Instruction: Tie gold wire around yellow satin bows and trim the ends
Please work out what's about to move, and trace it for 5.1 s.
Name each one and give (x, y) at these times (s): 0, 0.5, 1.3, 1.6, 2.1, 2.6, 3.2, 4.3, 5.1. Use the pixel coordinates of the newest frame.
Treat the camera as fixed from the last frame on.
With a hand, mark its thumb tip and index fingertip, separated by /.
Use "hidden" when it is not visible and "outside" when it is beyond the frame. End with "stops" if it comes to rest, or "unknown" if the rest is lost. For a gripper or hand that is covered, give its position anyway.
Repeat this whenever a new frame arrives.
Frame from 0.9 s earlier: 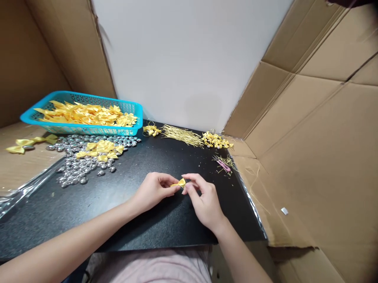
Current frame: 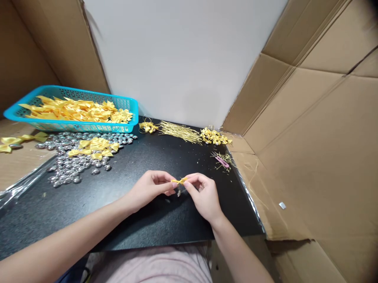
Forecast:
yellow satin bow: (179, 182) (178, 180) (179, 180) (179, 181) (179, 181) (180, 178) (179, 177) (173, 173) (168, 173)
left hand: (180, 186)/(177, 188) (180, 182)/(173, 186) (177, 182)/(173, 186) (174, 184)/(173, 189) (173, 188)/(174, 195) (176, 182)/(172, 185) (179, 181)/(171, 183) (172, 174)/(166, 176) (168, 173)/(162, 175)
right hand: (185, 183)/(184, 186) (183, 185)/(184, 190) (183, 185)/(184, 191) (183, 184)/(183, 191) (184, 185)/(183, 192) (182, 183)/(182, 189) (181, 186)/(182, 190) (156, 199)/(158, 193) (154, 200)/(158, 201)

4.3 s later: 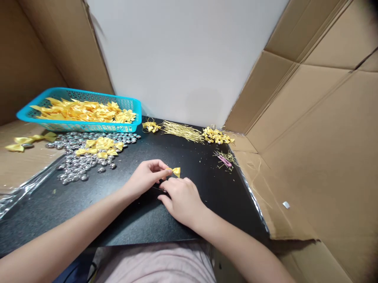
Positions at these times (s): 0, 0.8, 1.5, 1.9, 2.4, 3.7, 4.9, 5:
yellow satin bow: (175, 171) (171, 171) (171, 171) (174, 170) (177, 174) (184, 184) (179, 172) (179, 172)
small silver bell: hidden hidden (168, 177) (181, 175) (176, 179) hidden (182, 187) (182, 186)
left hand: (174, 172)/(169, 174) (171, 171)/(165, 173) (171, 172)/(166, 174) (174, 170)/(170, 174) (175, 171)/(173, 173) (185, 184)/(182, 185) (178, 174)/(174, 176) (177, 175)/(175, 177)
right hand: (159, 197)/(161, 191) (158, 198)/(161, 199) (171, 173)/(171, 166) (178, 167)/(178, 167) (172, 168)/(172, 168) (187, 154)/(187, 155) (185, 172)/(184, 176) (185, 174)/(183, 178)

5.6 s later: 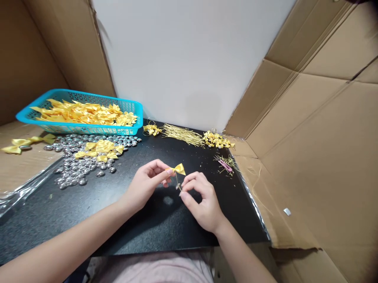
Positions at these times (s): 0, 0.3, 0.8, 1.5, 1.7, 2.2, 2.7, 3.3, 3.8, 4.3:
yellow satin bow: (178, 169) (176, 166) (179, 173) (176, 172) (178, 182) (181, 187) (179, 186) (170, 173) (170, 173) (163, 170)
small silver bell: (179, 186) (178, 188) (175, 195) hidden hidden hidden hidden hidden (205, 178) (205, 178)
thin gold wire: (177, 179) (176, 179) (174, 186) (179, 180) (180, 178) (181, 182) (181, 176) (181, 174) (175, 169) hidden
pink thread snips: (225, 165) (225, 165) (225, 165) (225, 165) (225, 165) (225, 165) (225, 165) (225, 165) (225, 163) (213, 157)
left hand: (176, 171)/(170, 174) (174, 168)/(168, 170) (177, 173)/(171, 176) (174, 172)/(169, 175) (176, 181)/(171, 182) (178, 189)/(177, 190) (185, 190)/(181, 181) (174, 173)/(171, 174) (170, 175)/(172, 168) (162, 169)/(169, 165)
right hand: (183, 193)/(183, 200) (180, 194)/(178, 197) (177, 183)/(172, 183) (179, 178)/(181, 187) (181, 177)/(183, 184) (181, 181)/(181, 186) (181, 180)/(180, 185) (188, 176)/(188, 180) (222, 163)/(222, 165) (214, 153)/(210, 159)

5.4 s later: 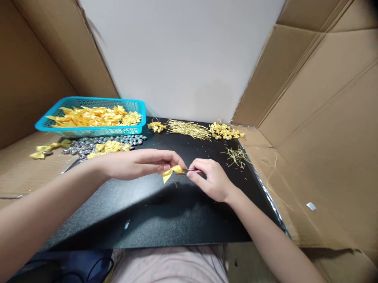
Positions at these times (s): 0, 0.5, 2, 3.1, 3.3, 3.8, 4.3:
yellow satin bow: (172, 171) (174, 170) (178, 174) (177, 178) stops
thin gold wire: hidden (176, 179) (177, 189) (175, 197) stops
left hand: (172, 175)/(185, 172) (175, 170)/(185, 170) (178, 179)/(180, 173) (175, 170)/(174, 174) stops
right hand: (186, 173)/(192, 179) (186, 172)/(193, 181) (194, 171)/(200, 168) (190, 179)/(196, 172) (191, 179)/(197, 171) (189, 180)/(196, 171) (188, 179)/(196, 176)

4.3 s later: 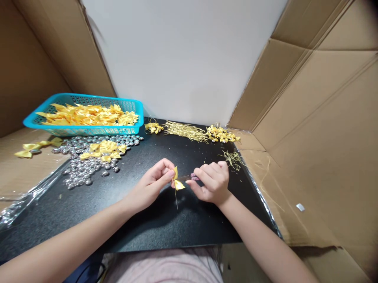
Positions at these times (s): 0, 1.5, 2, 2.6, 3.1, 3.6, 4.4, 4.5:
yellow satin bow: (177, 179) hidden (161, 166) (167, 168) (161, 170) (168, 169) (169, 179) (171, 176)
thin gold wire: (176, 197) (169, 193) stops
pink thread snips: (191, 177) (214, 165) stops
left hand: (176, 171)/(174, 175) (167, 191)/(175, 184) (161, 171)/(160, 171) (166, 173)/(163, 167) (168, 172)/(160, 173) (167, 172)/(160, 170) (170, 181)/(170, 180) (170, 178)/(167, 178)
right hand: (187, 180)/(195, 178) (117, 153)/(121, 151) (177, 165)/(175, 163) (176, 165)/(175, 165) (171, 171)/(169, 173) (191, 154)/(188, 161) (175, 172)/(178, 179) (180, 164)/(181, 172)

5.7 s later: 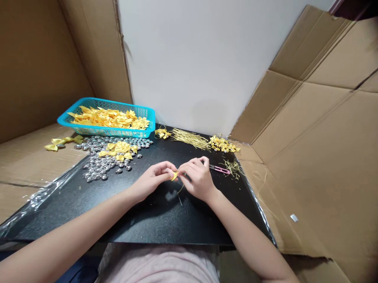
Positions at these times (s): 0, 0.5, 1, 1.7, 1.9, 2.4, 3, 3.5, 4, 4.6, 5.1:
yellow satin bow: (175, 175) (175, 170) (176, 170) (187, 170) (190, 175) (174, 167) (169, 162) stops
thin gold wire: (180, 191) (180, 191) (180, 191) (180, 191) (180, 191) (180, 191) (176, 198) (185, 183) hidden hidden (180, 176)
left hand: (177, 175)/(176, 173) (174, 170)/(175, 166) (176, 171)/(178, 166) (178, 167)/(181, 169) (179, 172)/(179, 179) (172, 166)/(174, 163) (170, 164)/(174, 160) (175, 196)/(174, 188) (179, 184)/(173, 189) (181, 184)/(177, 187) (178, 174)/(173, 177)
right hand: (179, 173)/(180, 176) (189, 165)/(188, 168) (230, 152)/(232, 158) (192, 169)/(195, 176) (196, 174)/(197, 181) (205, 164)/(204, 156) (172, 199)/(176, 196) (199, 163)/(198, 167) (178, 193)/(180, 187) (182, 178)/(185, 179) (179, 173)/(180, 176)

